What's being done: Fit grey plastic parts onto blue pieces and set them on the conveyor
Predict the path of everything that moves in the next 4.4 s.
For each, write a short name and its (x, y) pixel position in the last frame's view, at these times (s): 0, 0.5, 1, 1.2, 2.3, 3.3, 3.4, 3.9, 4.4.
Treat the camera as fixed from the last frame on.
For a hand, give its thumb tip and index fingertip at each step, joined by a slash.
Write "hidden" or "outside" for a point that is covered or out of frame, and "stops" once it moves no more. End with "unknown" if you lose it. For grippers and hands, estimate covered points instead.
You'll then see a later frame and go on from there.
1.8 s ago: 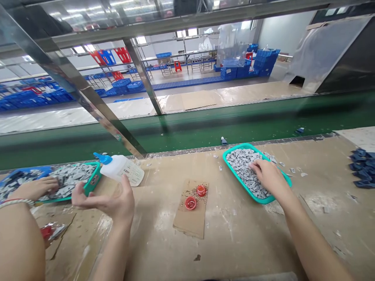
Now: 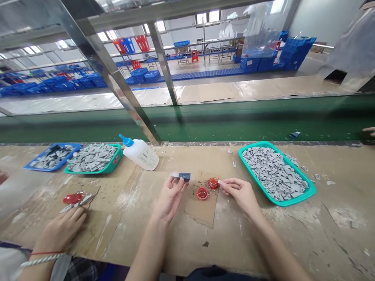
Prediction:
blue piece with grey tip: (182, 176) (179, 184) (207, 188) (207, 188) (218, 181) (207, 131) (207, 128) stops
blue piece with grey tip: (295, 134) (295, 134) (295, 134) (295, 134) (295, 134) (295, 134) (250, 127) (230, 130) (176, 177)
small grey plastic part: (220, 182) (217, 181) (216, 188) (214, 191) (219, 186) hidden hidden hidden hidden
small grey plastic part: hidden hidden hidden hidden hidden hidden (247, 177) (220, 180) (217, 181)
left hand: (184, 178)/(182, 171) (182, 187)/(179, 179) (212, 192)/(206, 181) (212, 194)/(207, 182) (217, 187)/(217, 176) (221, 128)/(222, 125) (231, 131)/(229, 128) (221, 139)/(219, 138) (177, 183)/(174, 176)
right hand: (221, 183)/(222, 184) (219, 183)/(219, 184) (219, 190)/(219, 191) (217, 192)/(217, 193) (277, 168)/(277, 168) (265, 171)/(259, 171) (252, 175)/(247, 177) (221, 178)/(222, 182) (218, 180)/(219, 184)

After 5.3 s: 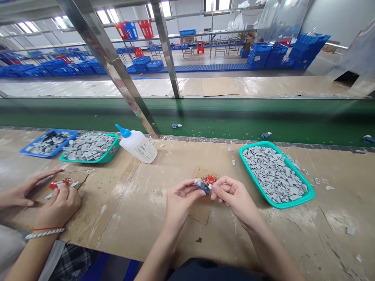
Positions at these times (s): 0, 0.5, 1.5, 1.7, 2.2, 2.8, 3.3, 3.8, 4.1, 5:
blue piece with grey tip: (203, 187) (206, 191) (208, 150) (206, 135) (132, 123) stops
blue piece with grey tip: (267, 135) (267, 135) (267, 135) (267, 135) (233, 129) (207, 153) (175, 185) (202, 188) (203, 192) (202, 179)
small grey plastic part: (210, 187) (211, 192) (195, 157) hidden hidden hidden hidden hidden hidden hidden
small grey plastic part: hidden hidden hidden hidden hidden (218, 178) (214, 179) (213, 188) (211, 193) (197, 185)
left hand: (206, 192)/(201, 182) (209, 196)/(205, 188) (195, 155)/(197, 148) (196, 141)/(199, 134) (229, 129)/(227, 125) (206, 158)/(205, 149) (182, 188)/(176, 183) (208, 194)/(200, 186) (210, 198)/(201, 190) (198, 183)/(197, 169)
right hand: (214, 185)/(214, 191) (212, 189)/(215, 195) (262, 161)/(262, 158) (255, 160)/(254, 157) (255, 157)/(254, 158) (219, 179)/(220, 181) (216, 179)/(217, 182) (216, 189)/(216, 191) (213, 194)/(215, 197) (272, 165)/(271, 163)

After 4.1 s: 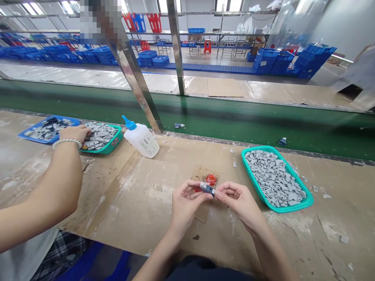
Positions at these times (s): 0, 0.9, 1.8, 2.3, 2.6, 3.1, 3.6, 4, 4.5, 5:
blue piece with grey tip: (207, 189) (210, 175) (204, 176) (193, 177) (185, 179) (184, 179) (196, 133) (205, 124) stops
blue piece with grey tip: (282, 141) (282, 141) (282, 141) (282, 141) (282, 141) (282, 141) (282, 141) (224, 125) (225, 151) (221, 180)
small grey plastic part: (213, 191) (200, 182) (191, 181) (186, 184) (182, 186) (183, 186) hidden hidden hidden hidden
small grey plastic part: hidden hidden hidden (237, 170) (218, 178) (215, 178) (221, 178) (223, 177) (230, 176) (219, 185)
left hand: (212, 196)/(203, 187) (201, 181)/(200, 167) (193, 181)/(190, 168) (187, 184)/(183, 169) (183, 186)/(180, 171) (185, 185)/(182, 172) (195, 139)/(196, 130) (221, 128)/(219, 125) (206, 158)/(205, 152) (213, 185)/(208, 176)
right hand: (215, 192)/(216, 196) (274, 169)/(272, 167) (254, 168)/(253, 169) (241, 171)/(238, 170) (220, 178)/(217, 179) (217, 179)/(217, 180) (225, 177)/(222, 177) (229, 178)/(224, 178) (234, 179)/(230, 179) (222, 189)/(220, 189)

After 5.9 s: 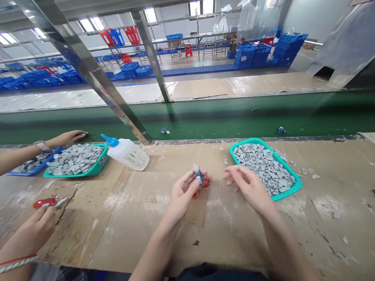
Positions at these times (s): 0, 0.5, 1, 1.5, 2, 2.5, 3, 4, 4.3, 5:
blue piece with grey tip: (199, 175) (184, 153) (195, 139) (185, 133) (158, 132) (158, 132) (158, 132) (158, 132) hidden hidden
blue piece with grey tip: (282, 130) (282, 130) (282, 130) (282, 130) (282, 130) (282, 130) (282, 130) (213, 130) (194, 178) (197, 197)
small grey plastic part: hidden hidden hidden hidden (212, 183) (205, 180) (206, 180) (220, 172) (216, 184) (209, 195)
left hand: (200, 180)/(201, 168) (185, 155)/(186, 148) (196, 142)/(198, 135) (186, 137)/(185, 130) (169, 170)/(171, 164) (165, 178)/(167, 172) (169, 169)/(173, 163) (201, 139)/(203, 136) (192, 180)/(189, 171) (203, 196)/(203, 189)
right hand: (232, 169)/(227, 172) (244, 163)/(241, 164) (247, 167)/(248, 170) (250, 169)/(249, 171) (213, 182)/(215, 183) (207, 180)/(209, 182) (208, 180)/(210, 183) (224, 172)/(223, 177) (220, 186)/(221, 188) (210, 195)/(213, 199)

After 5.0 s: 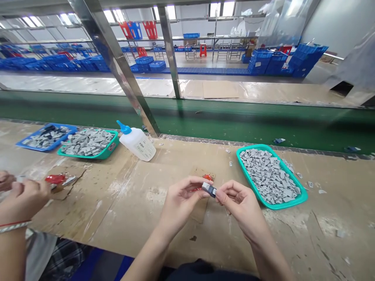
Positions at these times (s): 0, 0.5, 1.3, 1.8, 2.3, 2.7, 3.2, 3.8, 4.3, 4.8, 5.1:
blue piece with grey tip: (209, 189) (216, 180) (196, 172) (172, 174) (171, 169) (189, 132) (201, 122) stops
blue piece with grey tip: (279, 140) (279, 140) (279, 140) (279, 140) (279, 140) (279, 140) (230, 130) (215, 157) (218, 177) (217, 183) (216, 178)
small grey plastic part: (214, 192) (214, 186) (185, 182) (176, 184) (175, 180) hidden hidden hidden hidden hidden hidden
small grey plastic part: hidden hidden hidden (212, 177) (210, 178) (213, 176) (217, 174) (227, 175) (223, 181) (223, 186) (221, 183)
left hand: (209, 192)/(210, 184) (216, 192)/(215, 172) (189, 183)/(186, 171) (179, 185)/(175, 173) (178, 181)/(174, 169) (188, 140)/(190, 131) (226, 133)/(225, 129) (206, 165)/(204, 159) (216, 181)/(219, 174) (217, 187)/(220, 179) (222, 188)/(220, 171)
right hand: (216, 192)/(218, 197) (219, 184)/(218, 191) (259, 172)/(258, 176) (212, 176)/(214, 179) (210, 178)/(212, 181) (214, 176)/(215, 180) (219, 173)/(219, 177) (231, 176)/(230, 180) (226, 181)/(226, 184) (226, 185)/(223, 186) (224, 181)/(223, 187)

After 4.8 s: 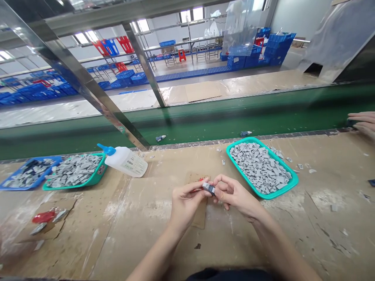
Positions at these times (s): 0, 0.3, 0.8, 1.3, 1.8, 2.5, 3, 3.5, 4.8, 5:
blue piece with grey tip: (209, 188) (211, 182) (191, 164) (196, 142) (151, 135) stops
blue piece with grey tip: (246, 133) (246, 133) (246, 133) (246, 133) (225, 132) (150, 173) (175, 192) (186, 194) (197, 182) (198, 180)
small grey plastic part: (213, 190) (212, 187) (185, 171) hidden hidden hidden hidden hidden hidden hidden
small grey plastic part: hidden hidden hidden hidden (240, 160) (204, 183) (204, 184) (199, 192) (203, 187) (200, 187)
left hand: (208, 192)/(210, 184) (213, 192)/(210, 175) (190, 171)/(187, 159) (192, 148)/(194, 140) (219, 136)/(218, 132) (178, 171)/(172, 165) (192, 192)/(185, 185) (198, 196)/(192, 190) (200, 185)/(206, 177) (200, 185)/(202, 174)
right hand: (214, 189)/(214, 190) (213, 185)/(215, 191) (253, 174)/(252, 170) (253, 164)/(252, 167) (245, 161)/(239, 162) (204, 181)/(206, 185) (206, 182)/(208, 186) (200, 189)/(205, 193) (268, 167)/(269, 167) (268, 170)/(268, 169)

